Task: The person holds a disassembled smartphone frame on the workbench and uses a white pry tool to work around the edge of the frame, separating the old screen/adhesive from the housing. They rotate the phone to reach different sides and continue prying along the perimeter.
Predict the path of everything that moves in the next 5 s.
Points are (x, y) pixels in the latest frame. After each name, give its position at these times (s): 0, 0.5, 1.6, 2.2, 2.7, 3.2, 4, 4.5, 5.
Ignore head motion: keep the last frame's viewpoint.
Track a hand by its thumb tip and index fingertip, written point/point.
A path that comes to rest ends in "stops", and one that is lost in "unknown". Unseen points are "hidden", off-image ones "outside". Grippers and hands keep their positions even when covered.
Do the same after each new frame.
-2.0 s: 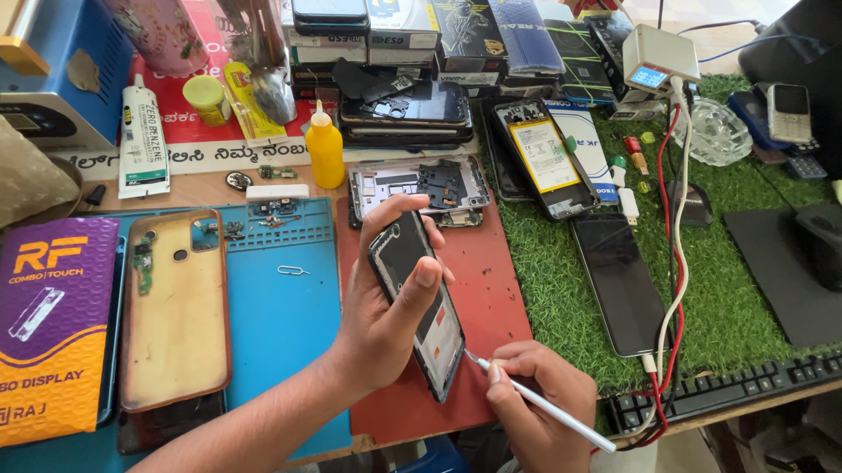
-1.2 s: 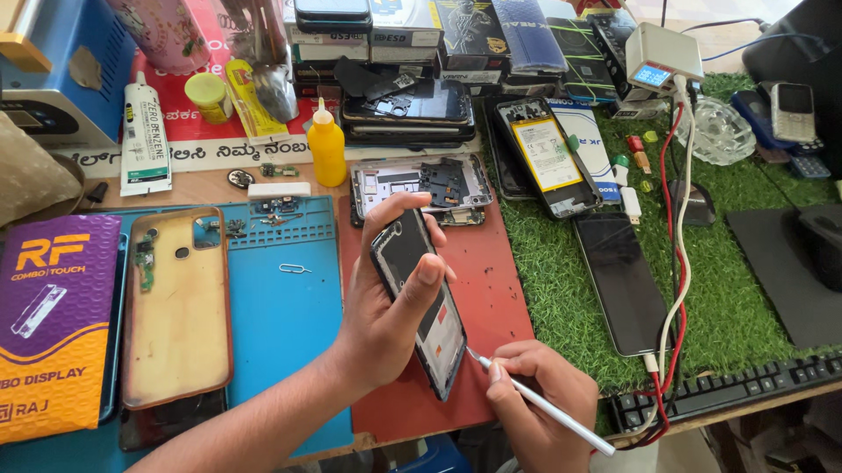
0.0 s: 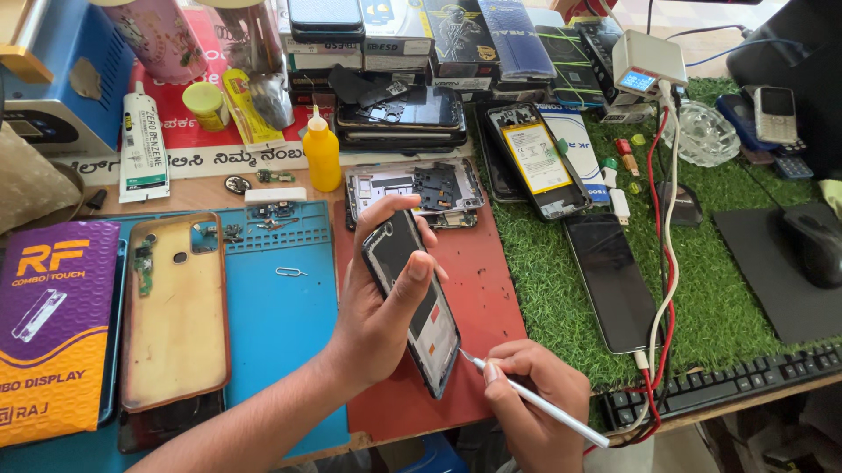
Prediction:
left hand: (425, 261)/(413, 200) (423, 257)/(412, 200) (425, 260)/(415, 201) (423, 260)/(416, 203) (425, 265)/(417, 204) (431, 271)/(418, 208) (438, 274)/(420, 209) stops

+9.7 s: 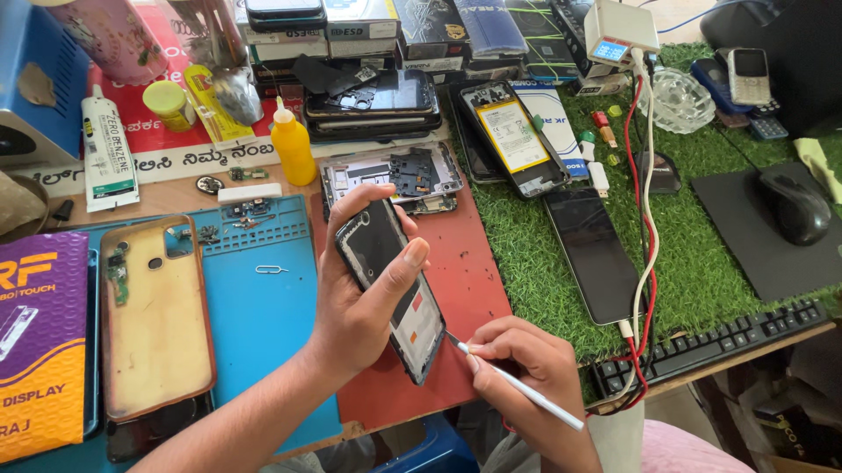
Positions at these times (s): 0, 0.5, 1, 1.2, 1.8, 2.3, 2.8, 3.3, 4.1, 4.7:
white pry tool with metal blade: (516, 382) (519, 385) (521, 378) (521, 383) (523, 379) (520, 368) (525, 364) (521, 361) (519, 390) (514, 401)
left hand: (418, 253)/(390, 191) (417, 253)/(389, 192) (416, 250)/(386, 190) (417, 249)/(387, 189) (420, 249)/(390, 188) (422, 244)/(393, 187) (424, 244)/(396, 186) (417, 233)/(391, 180) (400, 216)/(390, 200) (405, 215)/(391, 199)
right hand: (475, 366)/(481, 360) (480, 369)/(485, 362) (483, 368)/(484, 357) (482, 369)/(483, 359) (482, 366)/(482, 357) (482, 355)/(484, 350) (486, 351)/(486, 347) (487, 342)/(487, 336) (479, 371)/(487, 366) (476, 373)/(487, 367)

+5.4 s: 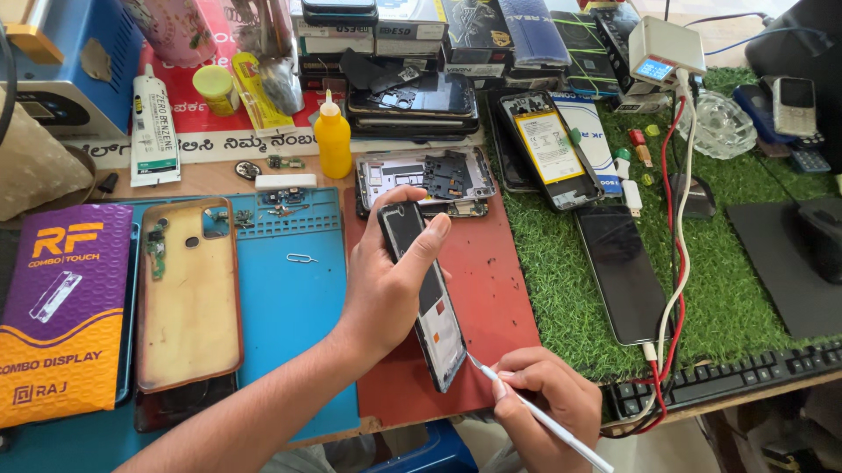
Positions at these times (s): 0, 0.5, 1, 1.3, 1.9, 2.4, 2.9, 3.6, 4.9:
white pry tool with metal blade: (541, 415) (529, 419) (512, 414) (529, 420) (535, 419) (535, 418) (528, 412) stops
right hand: (500, 385)/(511, 384) (489, 385)/(503, 383) (483, 382)/(495, 374) (495, 394)/(508, 390) (496, 389)/(505, 382) (495, 386)/(505, 381) (493, 383)/(501, 374) stops

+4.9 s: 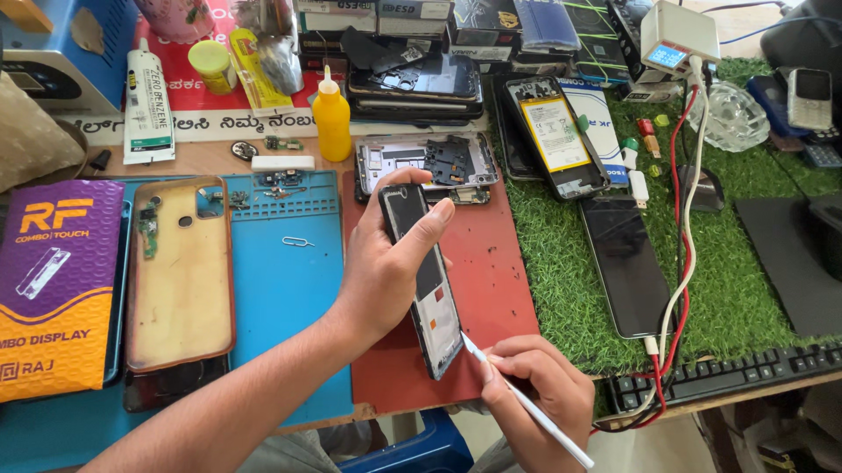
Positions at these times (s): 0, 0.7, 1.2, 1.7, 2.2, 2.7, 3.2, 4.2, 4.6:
black disassembled smartphone frame: (425, 281) (427, 280) (426, 281) (426, 281) (426, 283) (434, 298) (436, 299) (424, 287) (423, 287)
white pry tool with metal blade: (528, 403) (535, 403) (540, 404) (533, 404) (555, 406) (522, 402) (481, 393) (560, 402) (512, 413)
left hand: (444, 212)/(430, 182) (447, 211)/(434, 181) (448, 211)/(432, 179) (447, 211)/(431, 179) (449, 212)/(440, 176) (454, 245)/(463, 193) (475, 255)/(471, 200) (447, 207)/(442, 189) (450, 207)/(441, 190)
right hand: (489, 372)/(498, 366) (499, 372)/(507, 368) (499, 371)/(507, 370) (493, 372)/(501, 365) (523, 361)/(515, 342) (478, 356)/(492, 354) (466, 350)/(473, 345) (520, 356)/(509, 339) (487, 406)/(494, 387)

